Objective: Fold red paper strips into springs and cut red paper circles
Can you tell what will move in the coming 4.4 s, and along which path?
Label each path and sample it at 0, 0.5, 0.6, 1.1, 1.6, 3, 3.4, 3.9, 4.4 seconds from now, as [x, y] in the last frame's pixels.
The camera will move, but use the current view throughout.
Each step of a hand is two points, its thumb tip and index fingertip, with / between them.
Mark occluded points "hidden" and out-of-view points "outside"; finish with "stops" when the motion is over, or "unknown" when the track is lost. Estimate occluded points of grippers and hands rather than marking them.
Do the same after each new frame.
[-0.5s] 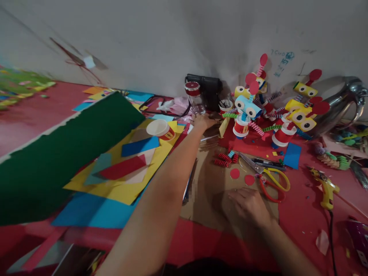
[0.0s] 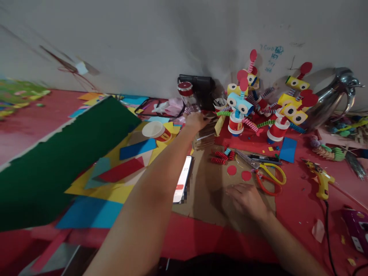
white paper square: hidden hidden hidden hidden hidden [254, 203] [255, 201] [247, 199] [247, 200]
right hand: [232, 194]/[228, 196] [245, 178]/[240, 180] [255, 172]/[250, 172] [256, 214]/[253, 204] [248, 221]/[245, 205] [250, 212]/[249, 190] [247, 210]/[245, 191] [248, 211]/[245, 193] [249, 212]/[245, 193]

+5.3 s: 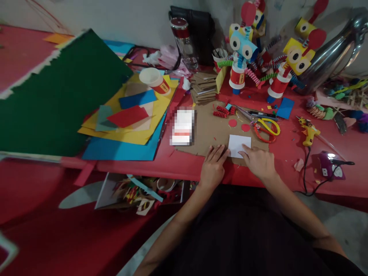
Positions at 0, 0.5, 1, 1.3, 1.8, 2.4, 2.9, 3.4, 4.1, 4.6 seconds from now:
red and white paper cup: [155, 81] [155, 81] [192, 101] [223, 118] [243, 143] stops
left hand: [217, 163]/[231, 151] [155, 124]/[157, 120] unknown
right hand: [240, 152]/[242, 143] [256, 152]/[256, 160] [255, 153]/[255, 160] [255, 154]/[255, 147] [240, 148]/[244, 130] [239, 152]/[242, 130] [272, 140]/[272, 131] [272, 138]/[268, 136] [258, 116]/[257, 115] [261, 112]/[256, 112]

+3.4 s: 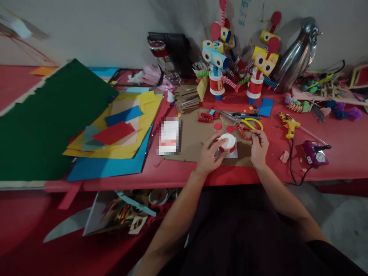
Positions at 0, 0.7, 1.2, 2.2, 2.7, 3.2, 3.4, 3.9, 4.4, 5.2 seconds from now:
black pen: [246, 117] [246, 117] [241, 114] [248, 105] [238, 123] [235, 123] [233, 123] [237, 123] [244, 137] [224, 178]
left hand: [227, 152]/[227, 141] [227, 152]/[227, 142] [226, 154]/[225, 143] [227, 149]/[229, 146] [225, 157]/[229, 151] [226, 156]/[229, 151] [225, 157]/[228, 151] [222, 154]/[227, 150] [224, 151]/[228, 148] [221, 146]/[228, 143]
right hand: [254, 134]/[251, 133] [243, 116]/[241, 116] [243, 112]/[239, 113] [249, 109]/[244, 109] [231, 124]/[229, 129] unknown

